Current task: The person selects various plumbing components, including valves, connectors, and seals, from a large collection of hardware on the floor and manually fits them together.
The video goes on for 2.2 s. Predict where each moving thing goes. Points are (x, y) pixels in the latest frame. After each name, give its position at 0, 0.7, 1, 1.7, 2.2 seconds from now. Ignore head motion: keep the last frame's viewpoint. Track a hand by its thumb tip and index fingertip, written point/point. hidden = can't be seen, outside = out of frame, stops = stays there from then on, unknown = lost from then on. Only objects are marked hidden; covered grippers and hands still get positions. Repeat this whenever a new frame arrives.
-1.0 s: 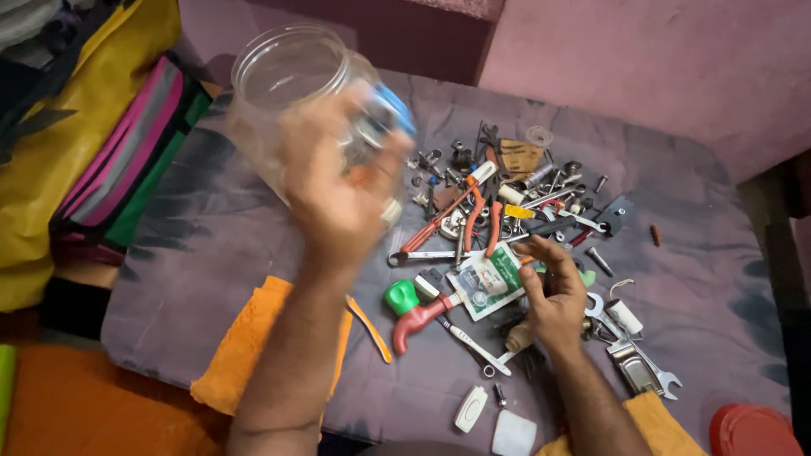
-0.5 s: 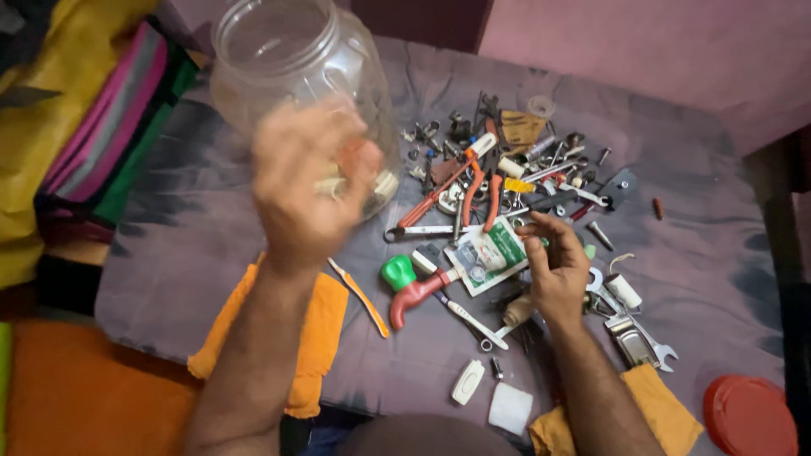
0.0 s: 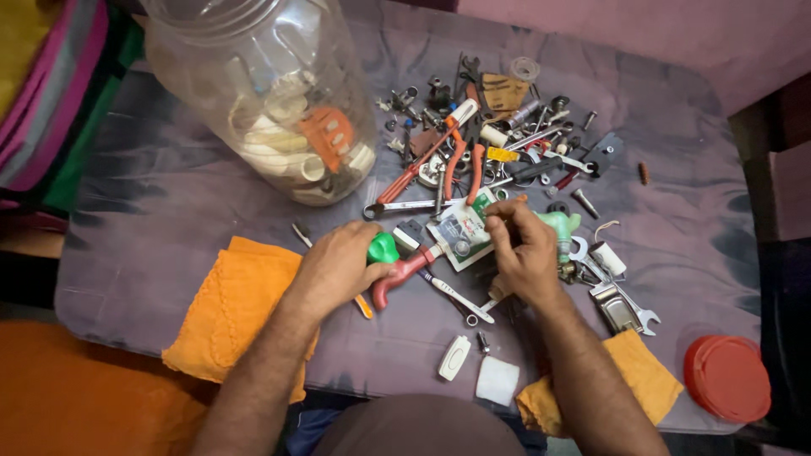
red plastic tap with green knob: (397, 267) (505, 180) (485, 186) stops
left hand: (396, 270)/(380, 232) (488, 212)/(473, 140) (463, 178)/(473, 169) (467, 183)/(468, 177) (470, 185)/(470, 175)
right hand: (491, 219)/(490, 213) (514, 212)/(507, 199) (510, 221)/(516, 189) (494, 217)/(506, 186) (495, 219)/(510, 178)

